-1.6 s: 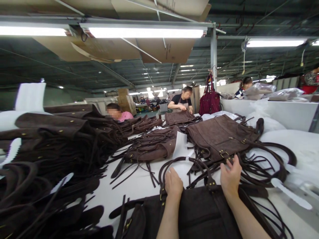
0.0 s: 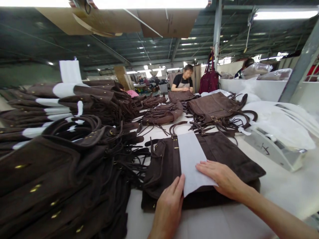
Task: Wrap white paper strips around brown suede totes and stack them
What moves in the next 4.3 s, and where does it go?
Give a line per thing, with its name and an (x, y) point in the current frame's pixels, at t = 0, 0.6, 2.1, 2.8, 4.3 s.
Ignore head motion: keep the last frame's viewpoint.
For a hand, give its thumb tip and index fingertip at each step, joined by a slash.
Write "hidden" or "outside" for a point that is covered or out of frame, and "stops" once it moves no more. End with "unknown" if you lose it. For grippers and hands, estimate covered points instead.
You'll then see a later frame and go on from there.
white paper strip: (192, 165) (194, 169) (197, 173) (197, 175) (198, 176)
left hand: (178, 197)/(185, 178) (192, 202)/(198, 193) (193, 212)/(201, 198) (193, 214)/(201, 201) (194, 213)/(199, 206)
right hand: (218, 186)/(196, 172) (221, 214)/(208, 207) (226, 234)/(216, 228) (228, 207)/(212, 197) (198, 154)/(193, 152)

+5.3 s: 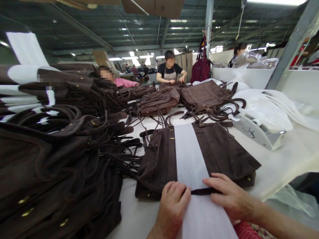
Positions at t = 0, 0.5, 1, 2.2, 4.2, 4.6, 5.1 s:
white paper strip: (190, 161) (190, 161) (189, 162) (195, 162) (189, 147) hidden hidden
left hand: (187, 197)/(192, 192) (186, 199)/(192, 193) (187, 202)/(191, 193) (196, 204)/(200, 196) (195, 173)/(197, 163) unknown
right hand: (217, 199)/(215, 201) (215, 214)/(204, 202) (210, 219)/(203, 214) (221, 205)/(214, 205) (209, 175)/(207, 176) (267, 111)/(265, 116) (261, 116)/(267, 120)

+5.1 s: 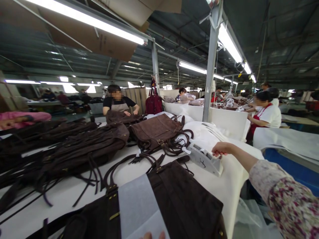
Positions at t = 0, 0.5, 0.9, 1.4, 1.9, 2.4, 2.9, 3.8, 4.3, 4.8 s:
white paper strip: hidden hidden (149, 228) (147, 229) (149, 229) (148, 228) (147, 227) hidden hidden (149, 221)
piece of clear tape: (211, 154) (189, 182) (152, 230) (151, 225) (154, 229) (154, 227) (156, 225) (155, 209) stops
piece of clear tape: hidden hidden hidden hidden hidden hidden hidden hidden (210, 152) (230, 180)
right hand: (211, 151)/(217, 154) (229, 180)/(235, 184) (162, 220)/(164, 221) (159, 214)/(162, 215) (164, 216)/(167, 218) (159, 220)/(163, 219) (157, 210)/(159, 203) (185, 161)/(187, 163) (220, 148)/(219, 147) (227, 178)/(232, 183)

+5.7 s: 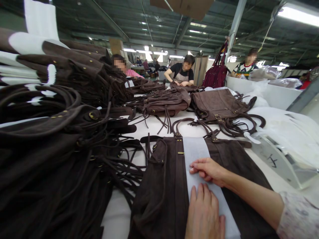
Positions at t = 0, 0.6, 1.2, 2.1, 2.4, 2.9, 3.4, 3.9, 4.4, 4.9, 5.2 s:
white paper strip: (199, 178) (198, 175) (196, 174) (218, 159) (242, 146) stops
brown suede tote: (205, 189) (205, 189) (205, 189) (205, 189) (205, 189) (212, 157) (213, 155) (208, 153) (208, 154) (207, 157) (213, 159)
left hand: (226, 218)/(213, 193) (226, 218)/(218, 200) (224, 219)/(216, 201) (219, 193)/(217, 182) (255, 160)/(279, 160) (256, 153)/(261, 157) (267, 160)/(265, 150) (254, 136)/(254, 145) (253, 147)/(255, 152) (276, 170)/(280, 161) (277, 169)/(277, 174)
right hand: (192, 166)/(192, 168) (191, 166)/(192, 166) (191, 175)/(189, 154) (289, 182)/(273, 169) (289, 178)/(272, 178) (264, 183)/(255, 180) (265, 178)/(260, 175) (253, 171)/(244, 165) (271, 193)/(263, 192) (261, 188)/(263, 186) (293, 194)/(280, 191)

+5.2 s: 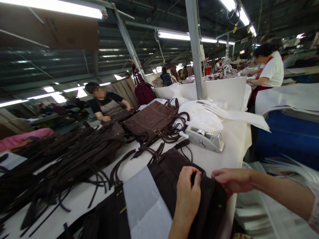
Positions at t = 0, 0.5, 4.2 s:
brown suede tote: (157, 202) (158, 207) (167, 224)
left hand: (197, 173)/(199, 176) (234, 215)/(217, 181) outside
right hand: (216, 181)/(213, 182) (214, 184)/(209, 181) outside

